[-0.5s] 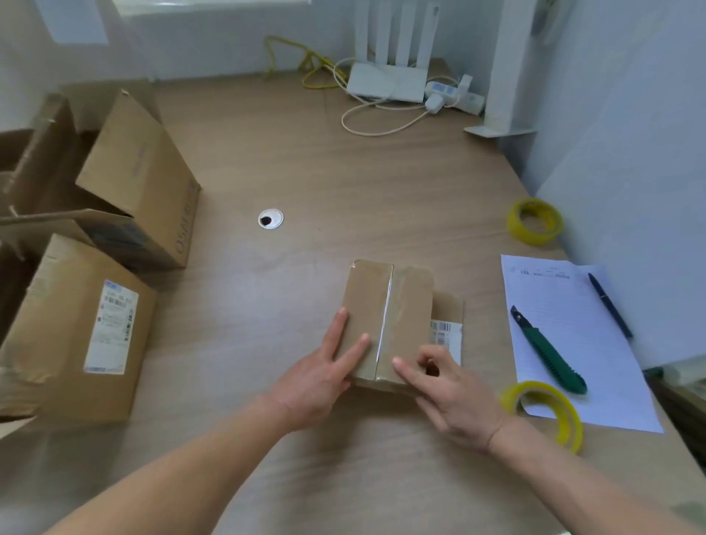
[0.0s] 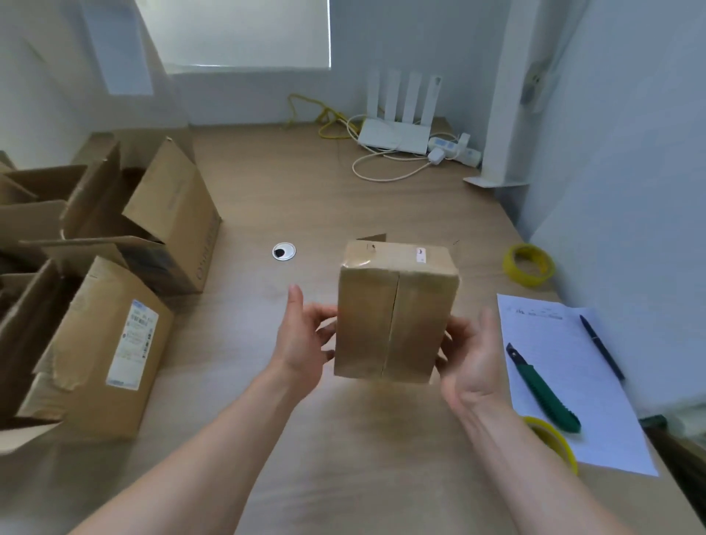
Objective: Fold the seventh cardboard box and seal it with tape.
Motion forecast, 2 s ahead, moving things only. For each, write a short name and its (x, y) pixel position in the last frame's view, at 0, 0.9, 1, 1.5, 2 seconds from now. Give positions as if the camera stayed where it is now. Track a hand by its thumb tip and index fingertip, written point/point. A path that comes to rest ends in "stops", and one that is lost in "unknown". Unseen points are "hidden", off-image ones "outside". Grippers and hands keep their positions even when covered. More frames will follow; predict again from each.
small taped cardboard box: (395, 312) (367, 386) (365, 384) (272, 356) (177, 345)
left hand: (296, 285)/(344, 314) (294, 399)/(299, 402) (294, 393)/(297, 397) (199, 385)/(213, 399) (140, 381)/(108, 361)
right hand: (479, 310)/(434, 322) (435, 383)/(427, 397) (434, 388)/(427, 393) (338, 361)/(335, 336) (215, 358)/(200, 332)

